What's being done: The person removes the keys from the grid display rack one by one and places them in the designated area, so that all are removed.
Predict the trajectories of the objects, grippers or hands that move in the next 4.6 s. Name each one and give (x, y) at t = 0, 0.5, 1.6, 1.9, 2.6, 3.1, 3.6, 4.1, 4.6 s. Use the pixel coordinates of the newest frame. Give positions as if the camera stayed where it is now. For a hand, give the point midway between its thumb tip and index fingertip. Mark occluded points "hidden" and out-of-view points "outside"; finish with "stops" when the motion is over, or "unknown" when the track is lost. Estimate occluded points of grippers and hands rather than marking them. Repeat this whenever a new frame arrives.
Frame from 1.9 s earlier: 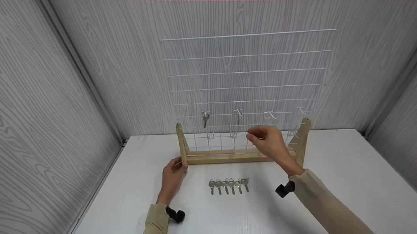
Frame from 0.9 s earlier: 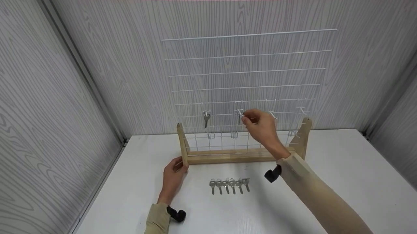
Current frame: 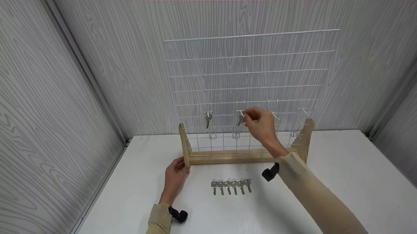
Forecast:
silver key with small ring: (240, 120) (243, 120) (246, 125) (250, 129) (255, 140) (257, 151) (257, 160) (256, 169) (256, 177)
right hand: (240, 112) (241, 112) (244, 116) (248, 120) (254, 130) (256, 141) (256, 150) (256, 159) (255, 168)

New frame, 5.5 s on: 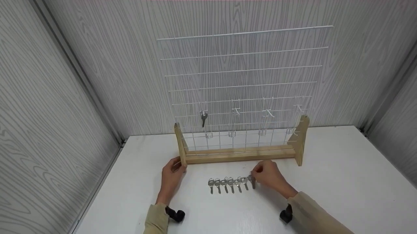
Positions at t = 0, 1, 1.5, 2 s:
right hand: (249, 170) (251, 169) (250, 164) (242, 150)

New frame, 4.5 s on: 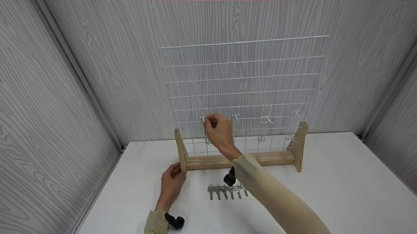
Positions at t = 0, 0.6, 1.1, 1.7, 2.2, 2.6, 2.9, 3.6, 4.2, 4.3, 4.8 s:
silver key with small ring: (205, 126) (205, 128) (205, 131) (210, 133) (224, 138) (235, 142) (241, 145) (250, 152) (256, 162) (257, 164) (258, 173)
right hand: (202, 117) (202, 118) (201, 120) (209, 123) (224, 127) (235, 131) (242, 134) (249, 141) (255, 151) (256, 153) (257, 162)

